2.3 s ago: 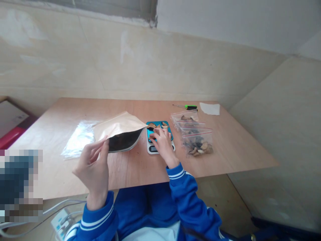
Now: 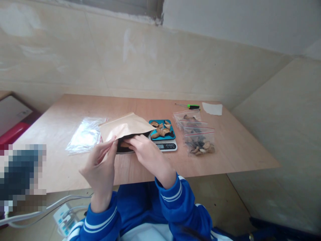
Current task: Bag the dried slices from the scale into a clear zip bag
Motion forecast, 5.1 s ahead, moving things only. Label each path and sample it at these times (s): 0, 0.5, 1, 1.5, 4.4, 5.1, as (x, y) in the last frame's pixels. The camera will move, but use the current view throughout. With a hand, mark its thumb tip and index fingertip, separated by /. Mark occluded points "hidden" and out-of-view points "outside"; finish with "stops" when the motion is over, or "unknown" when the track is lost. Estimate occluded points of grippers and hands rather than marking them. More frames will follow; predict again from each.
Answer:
brown paper pouch with red label: (126, 131) (125, 128) (125, 126) (128, 126) (124, 113) (116, 105)
left hand: (117, 143)/(114, 142) (110, 134)/(106, 134) (110, 134)/(106, 133) (111, 135)/(108, 135) (92, 116)/(94, 103) (101, 107)/(94, 104)

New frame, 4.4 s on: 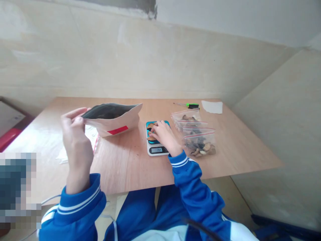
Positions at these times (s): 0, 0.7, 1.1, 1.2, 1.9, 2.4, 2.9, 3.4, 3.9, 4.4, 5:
brown paper pouch with red label: (113, 120) (107, 110) stops
clear zip bag with red seal: hidden hidden hidden (79, 140) (61, 130) (150, 135) (150, 142) (135, 141) (136, 145) (139, 146) (139, 147)
left hand: (80, 122)/(83, 109) (93, 111)/(85, 108) (86, 140)/(81, 133) (91, 147)/(86, 141) (87, 165)/(70, 157) (152, 167)/(153, 154) (145, 161)/(145, 154) (132, 152)/(130, 149) (130, 150)/(129, 148) (135, 150)/(132, 146) (130, 152)/(128, 148)
right hand: (150, 134)/(152, 133) (182, 141)/(177, 141) (191, 144)/(185, 143) (190, 144)/(184, 143) (167, 146)/(159, 141) (155, 145)/(153, 145) (151, 151)/(153, 152) (164, 138)/(162, 135) (162, 137)/(158, 131) (162, 136)/(154, 130) (166, 137)/(163, 132)

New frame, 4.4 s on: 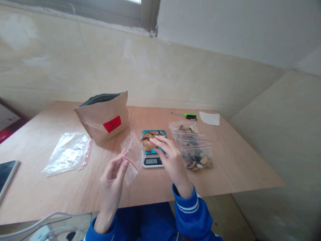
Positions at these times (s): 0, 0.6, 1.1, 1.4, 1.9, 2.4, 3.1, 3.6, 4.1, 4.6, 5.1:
clear zip bag with red seal: (132, 157) (133, 158) (134, 159) (134, 160) (131, 161) (131, 161) (129, 162) stops
bunch of brown dried slices: (149, 143) (152, 138) (152, 138) (152, 138) (152, 138) (148, 147) (149, 148) (150, 141) (146, 136) (141, 135) (124, 170)
left hand: (127, 162)/(125, 156) (122, 163)/(121, 158) (124, 163)/(124, 158) (124, 164)/(123, 159) (120, 164)/(120, 159) (118, 164)/(119, 160) (119, 163)/(119, 159) (120, 164)/(120, 159) (117, 164)/(118, 159) (115, 163)/(117, 159) (114, 165)/(115, 159)
right hand: (157, 147)/(149, 140) (163, 148)/(160, 142) (162, 146)/(160, 144) (149, 143)/(146, 140) (146, 150)/(144, 143) (147, 150)/(147, 144) (149, 150)/(147, 146) (148, 146)/(148, 138) (145, 139)/(144, 130) (141, 140)/(141, 128) (153, 137)/(150, 132)

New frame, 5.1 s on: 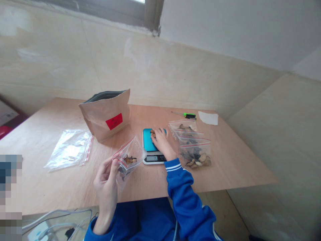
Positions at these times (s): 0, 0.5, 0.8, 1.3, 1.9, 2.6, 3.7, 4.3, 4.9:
clear zip bag with red seal: (129, 159) (129, 160) (130, 160) (130, 160) (129, 161) (131, 161) (149, 151) (147, 158) (142, 162)
bunch of brown dried slices: (128, 164) (127, 165) (128, 164) (128, 164) (127, 164) (132, 161) (149, 159) (147, 171) (143, 181)
left hand: (116, 161)/(117, 156) (116, 160)/(117, 156) (116, 160)/(117, 157) (117, 160)/(118, 157) (116, 160)/(117, 156) (118, 160)/(119, 156) (130, 145)/(131, 141) (126, 149)/(127, 147) (126, 153)/(127, 153)
right hand: (153, 135)/(151, 130) (153, 136)/(151, 132) (153, 135)/(152, 131) (153, 131)/(151, 129) (160, 135)/(159, 128) (142, 146)/(138, 136) (171, 136)/(170, 143) (174, 145)/(164, 151) (148, 156)/(148, 147)

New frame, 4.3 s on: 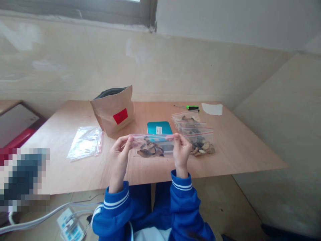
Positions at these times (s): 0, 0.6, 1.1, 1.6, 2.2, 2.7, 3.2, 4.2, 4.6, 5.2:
clear zip bag with red seal: (152, 146) (147, 148) (151, 151) (150, 151) (148, 152) (143, 152) (143, 154) (141, 153) (140, 153) (138, 153)
bunch of brown dried slices: (151, 149) (146, 150) (151, 153) (150, 153) (148, 155) (142, 154) (141, 156) stops
left hand: (133, 138)/(134, 138) (133, 140)/(133, 141) (143, 144)/(142, 141) (147, 145)/(146, 145) (144, 146)/(145, 146) (135, 144)/(135, 145) (137, 145)/(136, 146) (134, 145)/(133, 146) (132, 145)/(132, 145) (127, 144)/(125, 144)
right hand: (176, 133)/(167, 140) (152, 142)/(152, 135) (153, 142)/(153, 145) (150, 142)/(148, 145) (150, 142)/(149, 146) (152, 144)/(144, 149) (145, 148)/(144, 139) (147, 146)/(141, 147) (146, 147)/(139, 148) (149, 147)/(143, 150)

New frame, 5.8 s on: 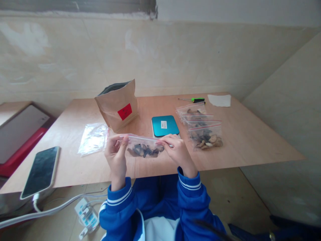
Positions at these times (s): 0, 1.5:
clear zip bag with red seal: (144, 147) (206, 141)
bunch of brown dried slices: (145, 150) (207, 145)
left hand: (127, 137)/(124, 139) (135, 134)/(139, 142)
right hand: (158, 141)/(156, 144) (223, 130)/(222, 132)

